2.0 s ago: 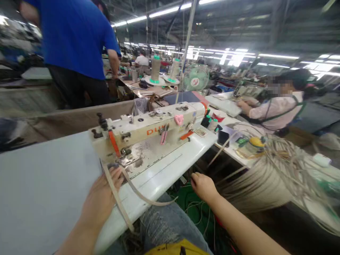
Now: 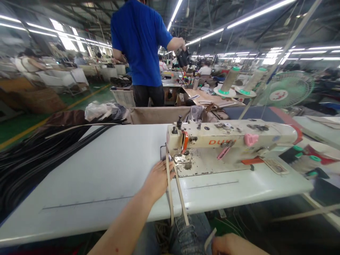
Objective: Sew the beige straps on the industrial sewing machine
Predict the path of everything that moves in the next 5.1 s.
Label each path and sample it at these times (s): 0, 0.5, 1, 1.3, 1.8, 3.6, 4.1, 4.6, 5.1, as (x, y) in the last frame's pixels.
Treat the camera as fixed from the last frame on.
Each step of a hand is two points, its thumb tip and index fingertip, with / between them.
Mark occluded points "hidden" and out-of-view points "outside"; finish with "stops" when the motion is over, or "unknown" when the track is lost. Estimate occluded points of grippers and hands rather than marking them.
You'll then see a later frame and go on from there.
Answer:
long beige strap: (181, 195) (178, 181) (170, 188) (170, 188) (169, 189) (169, 179) (169, 177) (167, 191) (163, 187)
long beige strap: hidden hidden hidden (186, 194) (181, 187) (180, 187) (181, 183) (188, 196) (185, 196)

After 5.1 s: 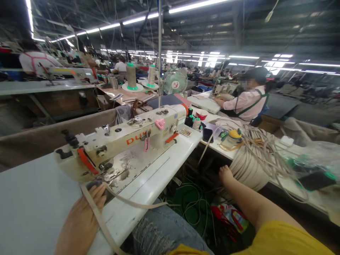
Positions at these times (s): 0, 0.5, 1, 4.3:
long beige strap: (133, 204) (132, 207) (132, 207) (121, 201)
bunch of beige straps: (231, 174) (215, 171) (199, 169) (140, 206)
left hand: (104, 200)/(106, 185) (105, 202)/(106, 185) (105, 199)/(106, 185) (107, 192)/(108, 181)
right hand: (217, 177)/(218, 173) (207, 176)/(208, 172) (192, 167)/(194, 170) (132, 216)/(138, 220)

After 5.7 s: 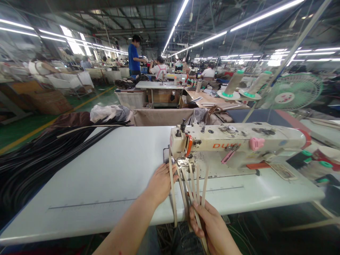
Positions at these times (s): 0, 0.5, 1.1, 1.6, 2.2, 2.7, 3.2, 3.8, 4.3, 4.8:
bunch of beige straps: (197, 203) (196, 203) (195, 202) (193, 200) (190, 197) (188, 197) (192, 209) (194, 213) stops
right hand: (192, 199)/(190, 202) (191, 198)/(191, 205) (191, 198)/(190, 203) (188, 195)/(187, 200) (184, 189)/(185, 197) (184, 191)/(180, 192) (189, 203)/(182, 205) (193, 211)/(183, 212) (193, 212)/(185, 216) (192, 214)/(183, 215)

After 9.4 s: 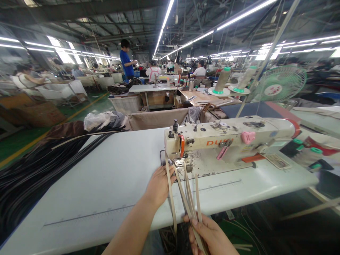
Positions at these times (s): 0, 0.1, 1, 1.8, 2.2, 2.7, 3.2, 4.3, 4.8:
bunch of beige straps: (193, 215) (193, 215) (194, 216) (198, 214) (199, 216) (195, 214) (190, 207) (192, 214) (192, 216)
right hand: (190, 215)/(184, 220) (191, 216)/(185, 220) (191, 215)/(186, 219) (195, 213)/(188, 214) (196, 216)/(190, 215) (191, 213)/(185, 211) (185, 204)/(181, 204) (189, 213)/(182, 216) (190, 215)/(183, 218)

